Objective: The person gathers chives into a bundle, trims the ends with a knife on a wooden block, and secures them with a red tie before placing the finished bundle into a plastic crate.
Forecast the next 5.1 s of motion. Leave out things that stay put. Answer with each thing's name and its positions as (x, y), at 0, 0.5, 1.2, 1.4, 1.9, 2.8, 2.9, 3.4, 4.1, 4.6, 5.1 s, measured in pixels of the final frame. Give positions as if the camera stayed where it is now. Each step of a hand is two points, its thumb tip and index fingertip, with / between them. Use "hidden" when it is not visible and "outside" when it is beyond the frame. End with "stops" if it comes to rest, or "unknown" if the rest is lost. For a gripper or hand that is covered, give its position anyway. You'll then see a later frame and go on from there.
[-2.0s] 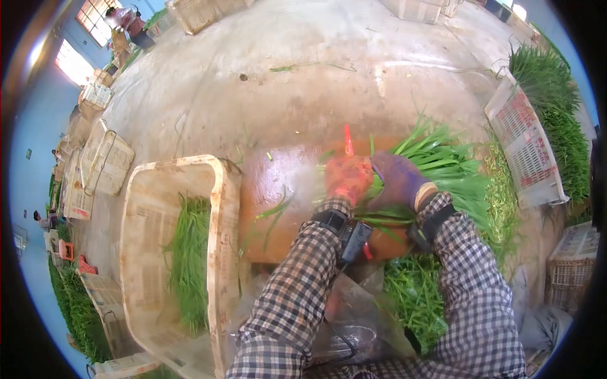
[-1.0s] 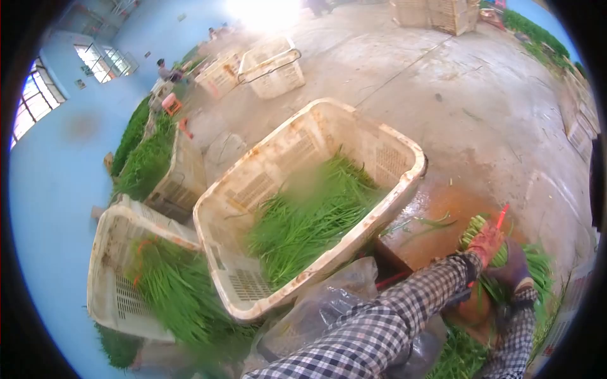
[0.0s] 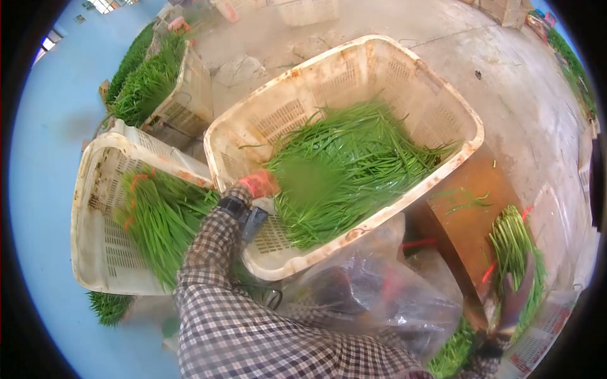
small handful of chives: hidden hidden hidden hidden hidden hidden hidden (370, 160) (346, 138) (345, 136) (353, 131)
left hand: (282, 188)/(277, 186) (289, 200)/(282, 195) (266, 184)/(263, 168) (267, 181)/(267, 178) (273, 185)/(273, 185) (389, 195)/(386, 166) (387, 190)/(384, 167) (382, 187)/(385, 173) (343, 181)/(337, 158) (343, 184)/(333, 160) (346, 192)/(336, 164)
right hand: (510, 274)/(532, 254) (475, 303)/(489, 290) (456, 299)/(467, 285) (453, 299)/(463, 286) (446, 297)/(452, 286) (448, 299)/(451, 291) (448, 298)/(451, 291) (448, 293)/(450, 286) (359, 127)/(379, 126) (360, 136)/(373, 129) (365, 138)/(363, 128)

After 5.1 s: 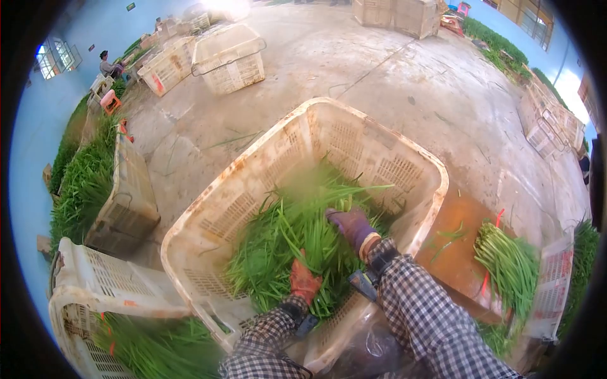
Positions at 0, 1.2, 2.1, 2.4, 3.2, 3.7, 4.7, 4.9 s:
small handful of chives: (315, 213) (315, 217) (336, 228) (437, 130) (433, 310) (466, 339) (481, 371) (477, 373)
left hand: (324, 273)/(306, 249) (259, 214)/(258, 207) (325, 256)/(330, 243) (321, 268)/(332, 257) (410, 348)/(424, 294) (449, 373)/(448, 357) outside/(475, 374) outside/(476, 371)
right hand: (331, 220)/(326, 210) (322, 236)/(315, 228) (327, 241)/(323, 238) (495, 98)/(468, 76) (477, 295)/(455, 276) (511, 265)/(512, 253) (490, 372)/(495, 363) outside/(531, 351)

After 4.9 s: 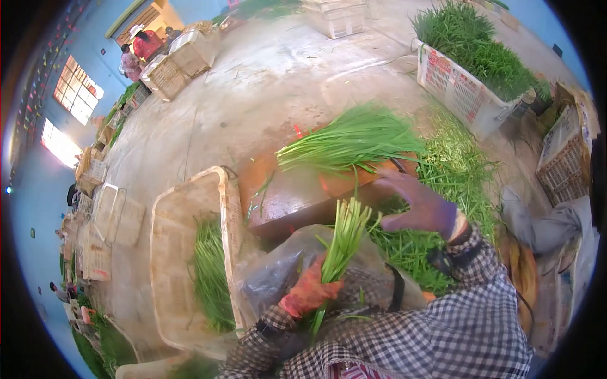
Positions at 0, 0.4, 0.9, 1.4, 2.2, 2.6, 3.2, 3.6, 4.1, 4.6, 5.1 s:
small handful of chives: (339, 251) (335, 260) (330, 255) (336, 257) (339, 264) (340, 266) (339, 265) (340, 262) (327, 265) (329, 259) (320, 261)
left hand: (340, 283)/(339, 251) (337, 289)/(332, 251) (335, 280)/(325, 246) (344, 286)/(341, 259) (345, 292)/(341, 259) (346, 293)/(344, 259) (340, 289)/(339, 260) (342, 289)/(336, 253) (326, 295)/(333, 272) (325, 290)/(342, 275) (327, 285)/(333, 271)
right hand: (384, 226)/(381, 181) (380, 187)/(375, 179) (360, 227)/(348, 230) (371, 238)/(354, 209) (357, 242)/(355, 230) (379, 207)/(378, 205) (376, 235)/(369, 210) (360, 226)/(358, 228) (407, 230)/(402, 202) (351, 221)/(343, 222) (397, 181)/(393, 177)

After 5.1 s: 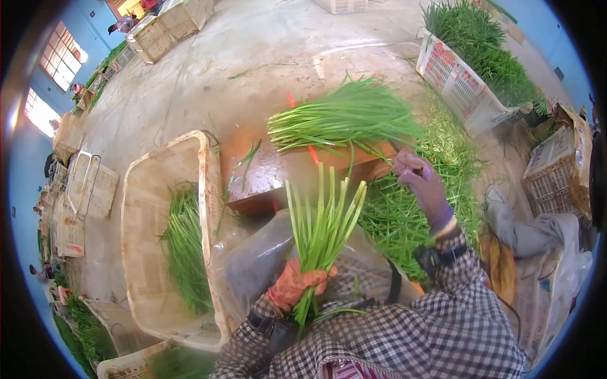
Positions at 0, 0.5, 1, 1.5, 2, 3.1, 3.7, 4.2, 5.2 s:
small handful of chives: (319, 246) (327, 247) (328, 245) (324, 241) (318, 264) (312, 244) (325, 249) (300, 250) (287, 277)
left hand: (328, 275)/(332, 259) (337, 274)/(331, 239) (340, 275)/(333, 241) (333, 273)/(336, 253) (289, 266)/(282, 219) (330, 275)/(327, 264) (343, 281)/(341, 269) (320, 284)/(319, 269) (295, 241)/(303, 226)
right hand: (411, 165)/(404, 159) (343, 215)/(347, 223) (343, 223)/(343, 231) (364, 217)/(339, 204) (315, 241)/(290, 245) (379, 178)/(374, 151) (367, 211)/(358, 211) (422, 212)/(430, 201) (284, 277)/(275, 262)

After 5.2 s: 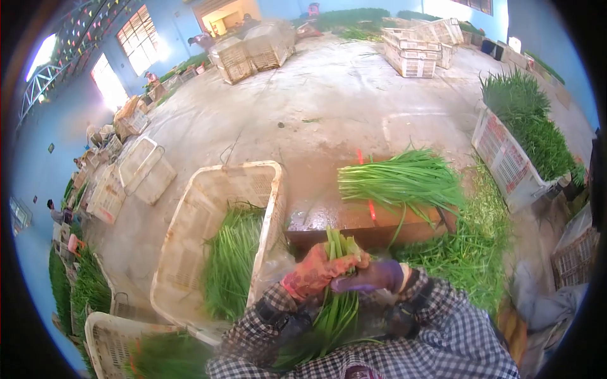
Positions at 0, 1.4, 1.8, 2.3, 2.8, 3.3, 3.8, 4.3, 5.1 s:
small handful of chives: (339, 289) (331, 311) (283, 283) (148, 221) (196, 196) (217, 170) (369, 115) (387, 176) hidden
left hand: (356, 260)/(362, 253) (352, 277)/(360, 258) (311, 237)/(316, 221) (137, 164)/(139, 153) (147, 149)/(129, 133) (207, 126)/(180, 96) (320, 111)/(308, 100) (337, 167)/(333, 158) (367, 178)/(367, 176)
right hand: (335, 289)/(330, 279) (326, 274)/(305, 224) (265, 226)/(233, 178) (289, 246)/(287, 231) (273, 242)/(268, 236) (207, 198)/(222, 132) (383, 116)/(379, 107) (394, 181)/(392, 176) (393, 163)/(395, 159)

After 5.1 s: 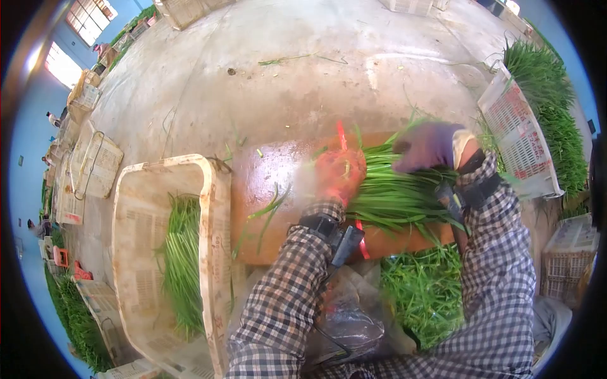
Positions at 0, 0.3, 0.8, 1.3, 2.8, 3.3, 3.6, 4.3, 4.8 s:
large bundle of chives: (394, 182) (384, 180) (394, 179) (405, 172) (421, 167) (423, 166) (426, 167) (409, 163) (417, 164)
red tie: (359, 229) (359, 229) (360, 226) (364, 245) (367, 178) (365, 174) (364, 174) (360, 176) (366, 188)
left hand: (352, 160)/(352, 156) (357, 156)/(354, 159) (359, 150)/(353, 138) (357, 150)/(352, 147) (361, 161)/(358, 161) (360, 159)/(356, 161) (365, 170)/(362, 164) (353, 158)/(350, 161) (354, 196)/(354, 193)
right hand: (401, 159)/(402, 147) (355, 125)/(351, 123) (362, 133)/(360, 130) (381, 237)/(373, 235) (365, 170)/(367, 174) (373, 182)/(381, 172) (365, 183)/(368, 184) (364, 188)/(377, 197) (370, 175)/(386, 185)

